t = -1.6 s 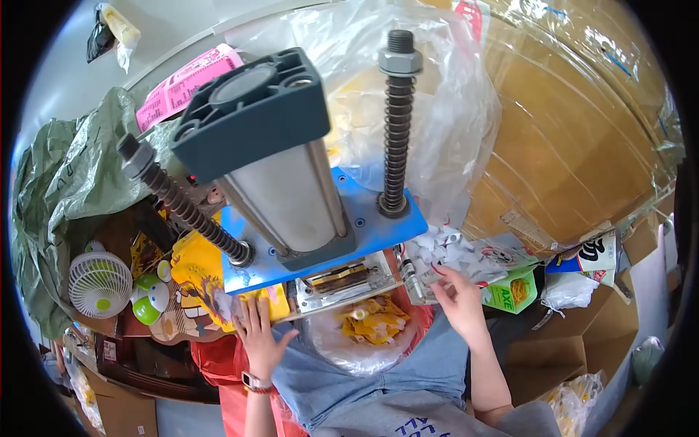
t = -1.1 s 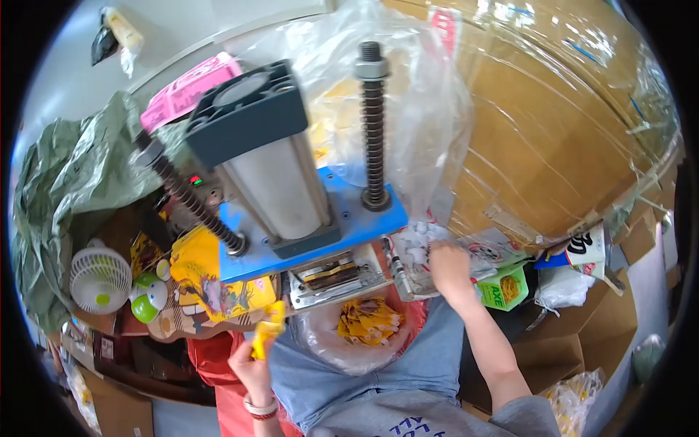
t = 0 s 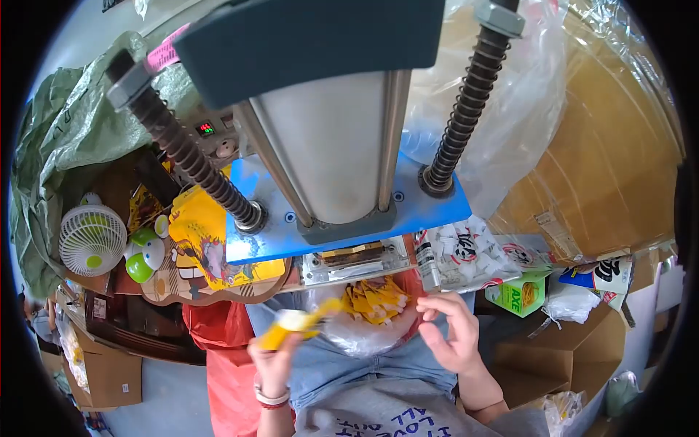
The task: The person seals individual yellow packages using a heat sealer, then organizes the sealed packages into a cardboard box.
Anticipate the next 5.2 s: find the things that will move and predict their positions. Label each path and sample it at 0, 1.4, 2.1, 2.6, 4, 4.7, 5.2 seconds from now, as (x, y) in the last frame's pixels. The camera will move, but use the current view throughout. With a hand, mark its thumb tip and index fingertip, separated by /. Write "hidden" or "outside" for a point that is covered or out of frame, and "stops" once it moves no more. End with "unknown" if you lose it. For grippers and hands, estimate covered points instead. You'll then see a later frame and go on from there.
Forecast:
yellow pouch: (293, 326) (360, 381) (358, 370) (363, 338) (372, 316) hidden hidden
yellow pouch: hidden hidden hidden (240, 264) (254, 284) (369, 335) (356, 306)
white plastic spout: (291, 319) (380, 373) (384, 363) (356, 293) (372, 307) hidden hidden
white plastic spout: hidden hidden hidden (440, 315) (361, 358) (363, 283) hidden
left hand: (296, 332)/(294, 324) (354, 374)/(352, 370) (351, 365)/(352, 360) (357, 329)/(362, 327) (270, 303)/(271, 290) (353, 321)/(356, 320) (313, 289)/(260, 259)
right hand: (410, 330)/(415, 302) (372, 372)/(365, 349) (378, 373)/(378, 345) (428, 329)/(445, 288) (360, 367)/(358, 348) (396, 324)/(408, 282) (460, 291)/(458, 278)

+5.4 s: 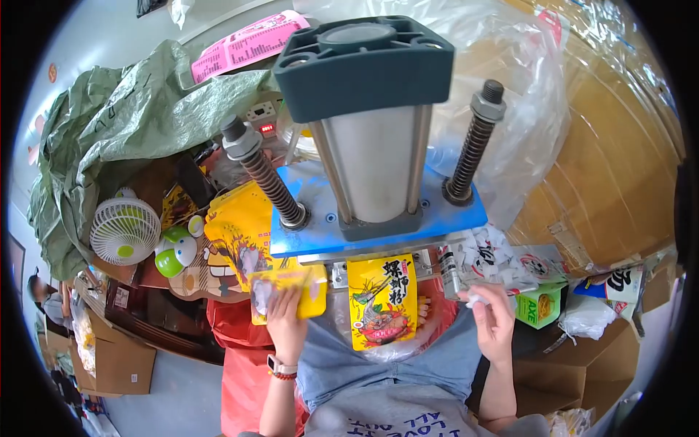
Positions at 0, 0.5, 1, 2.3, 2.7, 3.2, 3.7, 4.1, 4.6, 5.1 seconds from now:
yellow pouch: (288, 294) (364, 368) (387, 304) hidden hidden hidden hidden hidden hidden hidden
yellow pouch: hidden hidden (275, 270) (386, 303) (387, 297) (387, 297) hidden hidden hidden hidden
yellow pouch: hidden hidden hidden hidden (268, 264) (324, 312) (393, 330) (396, 319) (390, 300) (392, 299)
yellow pouch: hidden hidden hidden hidden hidden hidden hidden hidden (274, 266) (290, 284)
white plastic spout: (476, 300) (391, 391) hidden hidden hidden hidden hidden hidden hidden hidden
white plastic spout: hidden hidden hidden hidden (470, 292) (399, 329) hidden hidden hidden hidden
left hand: (304, 308)/(296, 289) (372, 381)/(377, 366) (377, 281)/(381, 276) (374, 281)/(380, 280) (307, 272)/(277, 248) (318, 339)/(329, 324) (384, 336)/(384, 330) (386, 323)/(388, 322) (368, 271)/(375, 272) (291, 306)/(296, 290)
right hand: (474, 306)/(474, 292) (393, 397)/(396, 389) (470, 272)/(475, 261) (482, 282)/(487, 261) (458, 300)/(465, 288) (393, 345)/(397, 321) (402, 323)/(410, 306) (403, 311)/(410, 289) (457, 266)/(461, 256) (467, 296)/(475, 283)

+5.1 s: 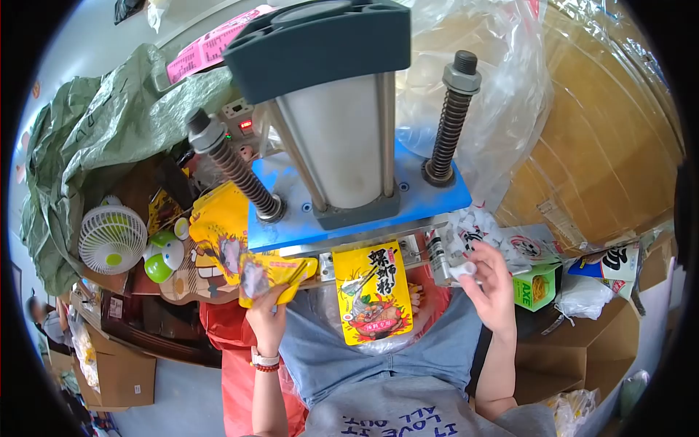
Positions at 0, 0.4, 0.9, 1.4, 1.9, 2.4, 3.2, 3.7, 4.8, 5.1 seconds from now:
yellow pouch: (275, 280) (354, 356) (372, 346) (374, 290) (376, 293) hidden hidden hidden hidden hidden
yellow pouch: hidden hidden hidden (256, 258) (285, 287) (366, 323) (372, 286) (372, 286) hidden hidden
yellow pouch: hidden hidden hidden hidden hidden (256, 269) (270, 281) (357, 371) (369, 299) (369, 299)
yellow pouch: hidden hidden hidden hidden hidden hidden hidden (255, 268) (294, 303) (345, 371)
white plastic spout: (463, 269) (366, 378) (394, 339) hidden hidden hidden hidden hidden hidden hidden
white plastic spout: hidden hidden hidden hidden (441, 312) (383, 316) (375, 288) (369, 271) hidden hidden
left hand: (280, 303)/(283, 285) (345, 359)/(347, 350) (371, 346)/(374, 337) (355, 266)/(361, 265) (285, 312)/(289, 293) (365, 331)/(362, 323) (290, 301)/(284, 281) (357, 364)/(360, 349) (295, 322)/(304, 304) (355, 358)/(359, 343)
right hand: (456, 281)/(465, 267) (378, 387)/(373, 376) (399, 351)/(393, 326) (444, 262)/(454, 253) (425, 324)/(436, 301) (382, 340)/(381, 303) (471, 239)/(473, 229) (387, 383)/(377, 359) (395, 327)/(391, 312) (381, 376)/(369, 349)

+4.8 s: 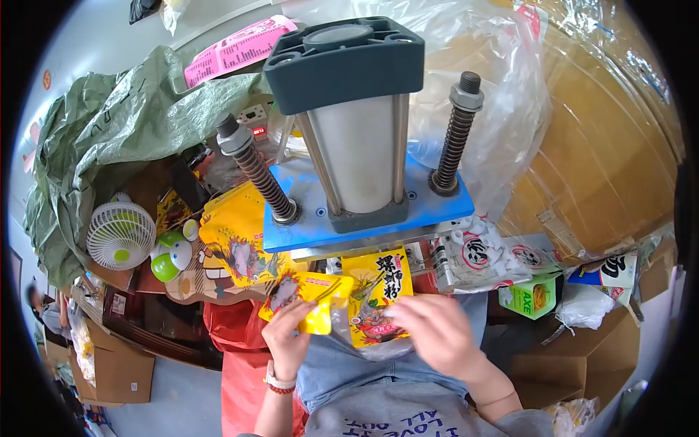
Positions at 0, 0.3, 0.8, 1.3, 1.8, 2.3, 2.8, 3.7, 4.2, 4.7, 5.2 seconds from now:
yellow pouch: (306, 300) (358, 357) (378, 293) (378, 295) hidden hidden hidden hidden hidden hidden hidden
yellow pouch: hidden hidden (267, 263) (299, 296) (378, 324) (374, 289) (374, 289) hidden hidden hidden hidden
yellow pouch: hidden hidden hidden hidden hidden (257, 259) (303, 301) (382, 309) (377, 291) (381, 304) (381, 304)
white plastic spout: hidden hidden hidden (417, 322) (379, 279) hidden hidden hidden hidden hidden hidden
white plastic spout: hidden hidden hidden hidden hidden hidden (369, 307) (380, 270) hidden hidden hidden
left hand: (302, 323)/(312, 305) (361, 358)/(365, 343) (364, 270)/(368, 267) (299, 319)/(305, 301) (368, 312)/(369, 311) (329, 266)/(320, 258) (309, 327)/(316, 312) (362, 301)/(366, 299) (357, 267)/(363, 265) (293, 238)/(275, 209) (252, 252)/(223, 211)
right hand: (401, 327)/(397, 312) (385, 373)/(376, 345) (456, 250)/(456, 242) (408, 333)/(413, 313) (404, 309)/(416, 273) (455, 255)/(457, 248) (377, 324)/(374, 310) (418, 304)/(432, 262) (477, 262)/(487, 239) (465, 249)/(470, 225) (466, 249)/(470, 225)

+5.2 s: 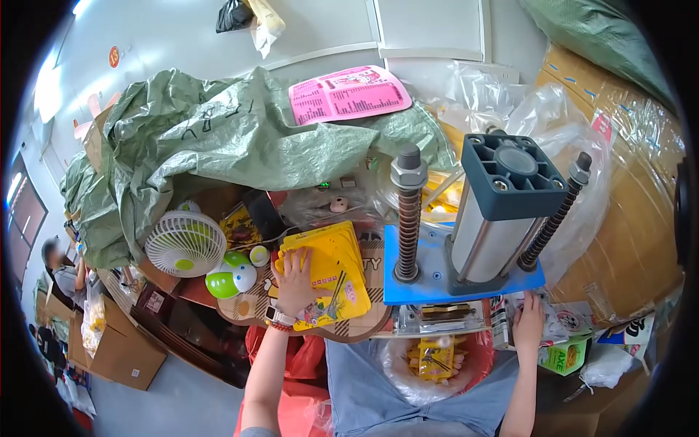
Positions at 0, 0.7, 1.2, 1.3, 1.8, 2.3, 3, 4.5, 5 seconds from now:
yellow pouch: hidden hidden hidden (341, 305) (406, 359) (450, 351) (455, 334) hidden hidden
yellow pouch: hidden hidden hidden hidden (347, 309) (347, 309) (362, 330) (458, 332) (458, 332)
yellow pouch: hidden hidden hidden hidden hidden hidden hidden (373, 325) (472, 363)
white plastic spout: hidden hidden hidden hidden (468, 369) (447, 313) hidden hidden hidden
white plastic spout: hidden hidden hidden hidden hidden hidden (534, 344) hidden (460, 341)
white plastic spout: hidden hidden hidden hidden hidden hidden hidden (516, 352) (470, 374)
left hand: (331, 292)/(310, 249) (342, 301)/(328, 278) (356, 291)/(339, 267) (366, 313)/(350, 287) (398, 373)/(408, 363) (443, 349)/(445, 348) (355, 345)/(360, 332) (357, 345)/(358, 335) (441, 383)/(441, 373)
right hand: (520, 312)/(528, 291) (521, 311)/(526, 300) (526, 310)/(529, 309) (532, 329)/(535, 324) (461, 381)/(473, 364) (511, 343)/(531, 313) (525, 348)/(532, 335) (501, 362)/(515, 345) (461, 391)/(469, 361)

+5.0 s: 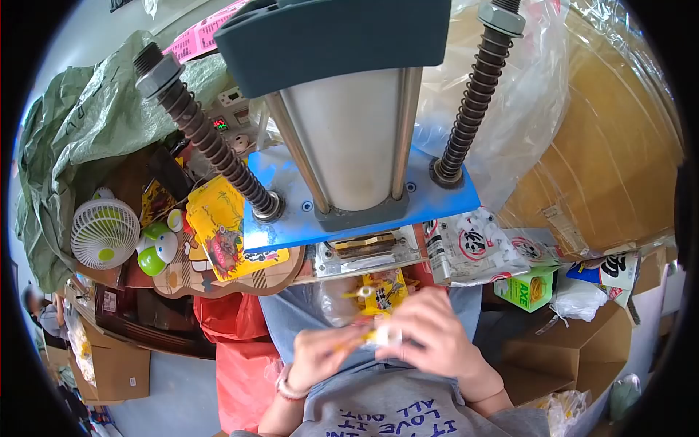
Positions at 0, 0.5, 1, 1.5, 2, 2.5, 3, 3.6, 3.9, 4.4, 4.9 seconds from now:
yellow pouch: (355, 341) (374, 280) (370, 278) hidden hidden hidden hidden hidden hidden hidden hidden
yellow pouch: (242, 255) (242, 255) (281, 289) (376, 318) (373, 279) (373, 279) hidden hidden hidden hidden hidden
yellow pouch: hidden hidden hidden (243, 252) (243, 252) (289, 295) (378, 306) (372, 277) (372, 277) hidden hidden
yellow pouch: hidden hidden hidden hidden hidden hidden (238, 251) (238, 251) (291, 294) (381, 314) (373, 276)
white plastic spout: hidden hidden (451, 299) (378, 281) hidden hidden hidden hidden hidden hidden hidden
white plastic spout: hidden hidden hidden hidden hidden (416, 320) (371, 253) hidden hidden hidden hidden
white plastic spout: hidden hidden hidden hidden hidden hidden hidden (464, 277) (425, 319) (373, 262) hidden
left hand: (362, 341)/(361, 328) (358, 272)/(360, 266) (277, 313)/(282, 295) (365, 319)/(365, 321) (332, 267)/(321, 254) (283, 315)/(287, 300) (362, 300)/(367, 303) (297, 274)/(267, 250) (284, 319)/(291, 301) (367, 305)/(367, 315) (301, 257)/(275, 242)
right hand: (380, 357)/(379, 320) (456, 248)/(455, 234) (431, 313)/(454, 289) (394, 326)/(407, 282) (459, 280)/(463, 272) (401, 338)/(421, 311) (414, 302)/(433, 260) (462, 286)/(463, 270) (413, 332)/(427, 311) (417, 306)/(431, 265) (455, 248)/(456, 232)

